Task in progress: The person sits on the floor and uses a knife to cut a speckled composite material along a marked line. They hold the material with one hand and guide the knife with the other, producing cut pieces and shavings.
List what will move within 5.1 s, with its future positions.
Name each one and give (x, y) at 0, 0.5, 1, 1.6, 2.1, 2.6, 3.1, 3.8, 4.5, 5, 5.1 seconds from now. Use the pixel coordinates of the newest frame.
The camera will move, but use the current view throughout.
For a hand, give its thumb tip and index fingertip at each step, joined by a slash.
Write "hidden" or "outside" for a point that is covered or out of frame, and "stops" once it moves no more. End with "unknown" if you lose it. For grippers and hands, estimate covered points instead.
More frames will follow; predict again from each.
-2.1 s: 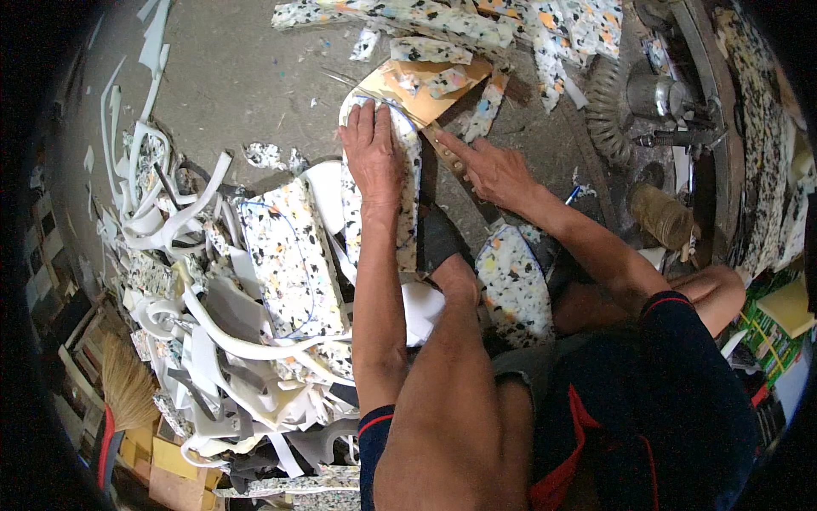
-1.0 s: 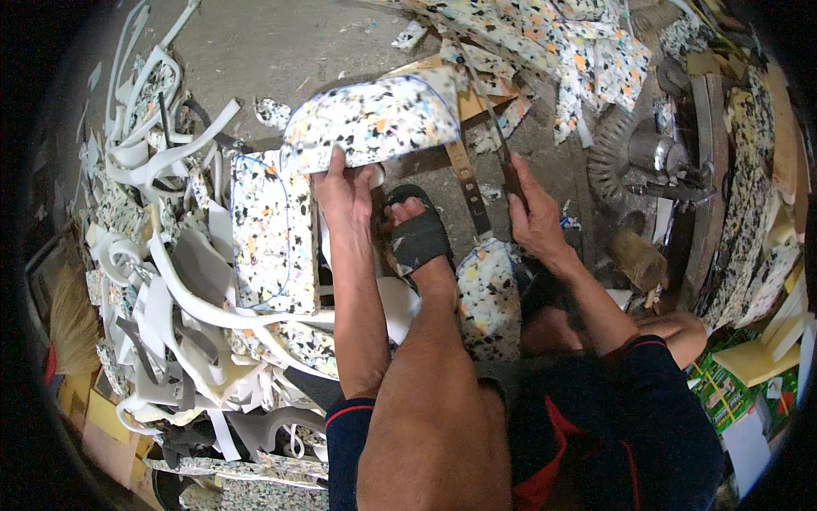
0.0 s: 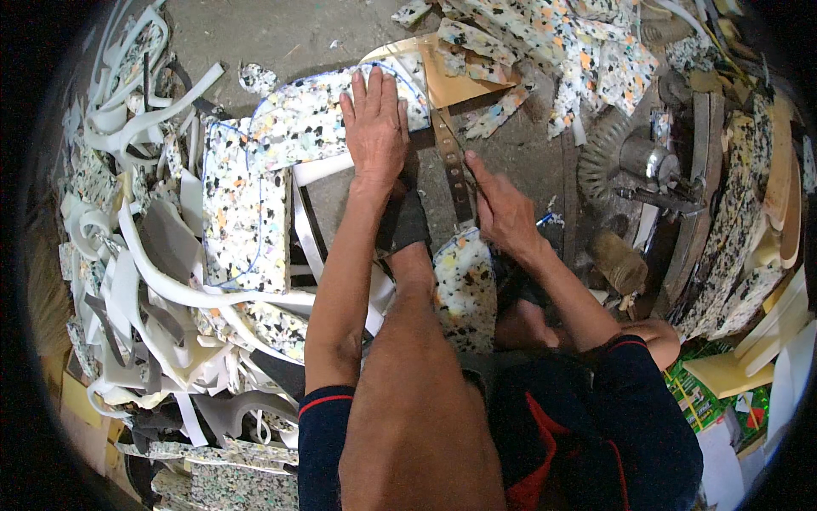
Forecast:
long thin-bladed knife: (446, 123) (445, 128) (439, 118) (432, 107) (443, 119) (473, 162) (483, 106) (451, 126) (423, 99) (416, 93) (438, 127)
right hand: (481, 200)/(472, 154) (480, 203)/(469, 158) (478, 191)/(465, 146) (471, 180)/(456, 131) (474, 186)/(460, 141) (507, 227)/(497, 190) (506, 180)/(505, 137) (497, 199)/(482, 156) (475, 177)/(456, 132) (464, 160)/(444, 116) (487, 193)/(466, 150)

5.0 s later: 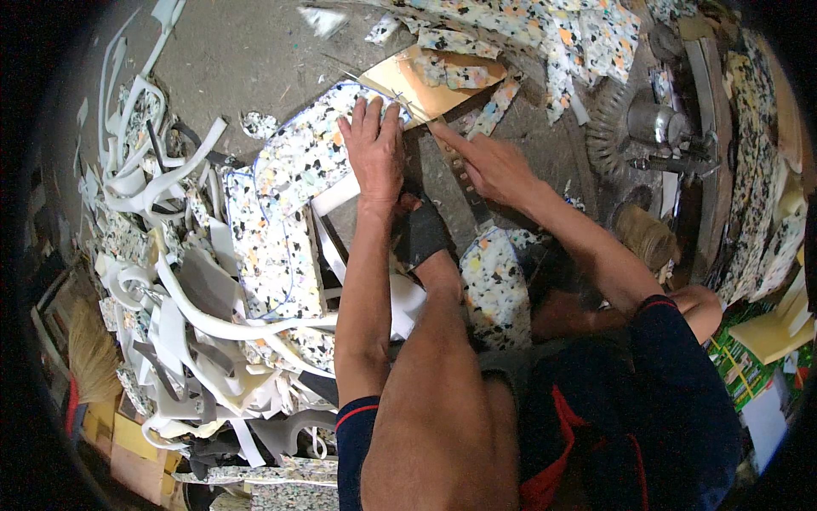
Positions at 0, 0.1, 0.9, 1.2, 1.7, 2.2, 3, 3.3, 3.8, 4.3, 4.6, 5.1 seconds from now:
speckled foam piece with a curved blue outline: (325, 143) (322, 145) (328, 141) (327, 144) (345, 169) (343, 172) (344, 171) (343, 171) (342, 170) (341, 173) (346, 161) (342, 148)
long thin-bladed knife: (408, 109) (438, 136) (407, 105) (457, 143) (468, 137) (453, 172) (449, 174) (429, 140) (430, 143) (452, 165) (494, 145) (483, 138)
left hand: (397, 124)/(394, 105) (395, 125)/(393, 107) (397, 122)/(394, 104) (384, 108)/(343, 79) (376, 119)/(357, 108) (404, 120)/(403, 107) (405, 120)/(404, 108) (405, 117)/(404, 105) (406, 117)/(404, 105) (405, 119)/(400, 105) (399, 150)/(344, 103) (379, 173)/(404, 114)
right hand: (470, 163)/(440, 125) (500, 191)/(470, 154) (463, 161)/(436, 122) (508, 205)/(495, 170) (508, 206)/(497, 163) (488, 246)/(478, 206) (477, 246)/(467, 202) (466, 216)/(453, 170) (469, 218)/(456, 172) (486, 235)/(477, 194) (513, 211)/(510, 174) (530, 204)/(515, 164)

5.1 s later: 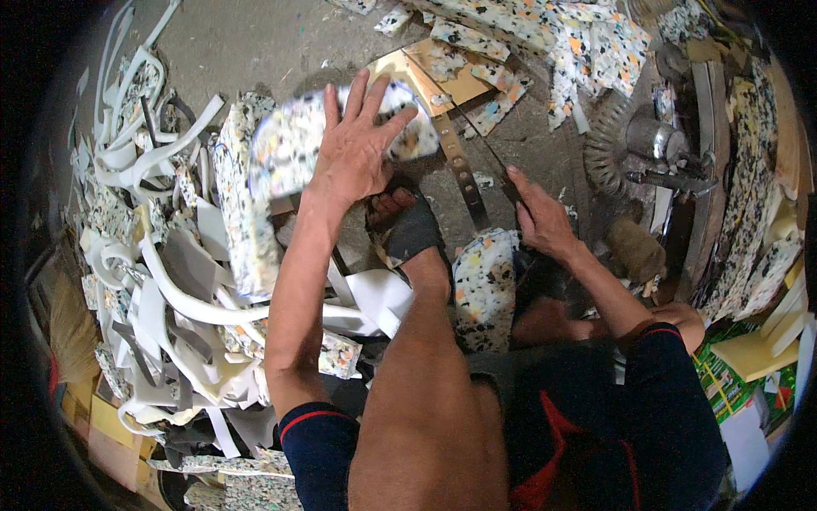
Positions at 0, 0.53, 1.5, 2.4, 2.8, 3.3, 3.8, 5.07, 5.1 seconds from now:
speckled foam piece with a curved blue outline: (340, 135) (332, 115) (332, 114) (334, 113) (336, 111) (333, 126) (335, 126) stops
long thin-bladed knife: (483, 138) (468, 134) (443, 125) (417, 102) (486, 133) (464, 147) (457, 151) (469, 158) (472, 157)
left hand: (374, 164)/(407, 107) (400, 109)/(398, 82) (396, 110)/(395, 87) (395, 108)/(395, 85) (383, 100)/(360, 71) (393, 135)/(393, 110) (388, 136)/(395, 109) (370, 143)/(343, 130) (363, 149)/(329, 142)
right hand: (524, 208)/(513, 167) (520, 203)/(503, 162) (500, 195)/(478, 152) (466, 164)/(446, 120) (515, 200)/(509, 159) (520, 201)/(497, 163) (515, 205)/(488, 168) (505, 217)/(493, 177) (510, 220)/(500, 180)

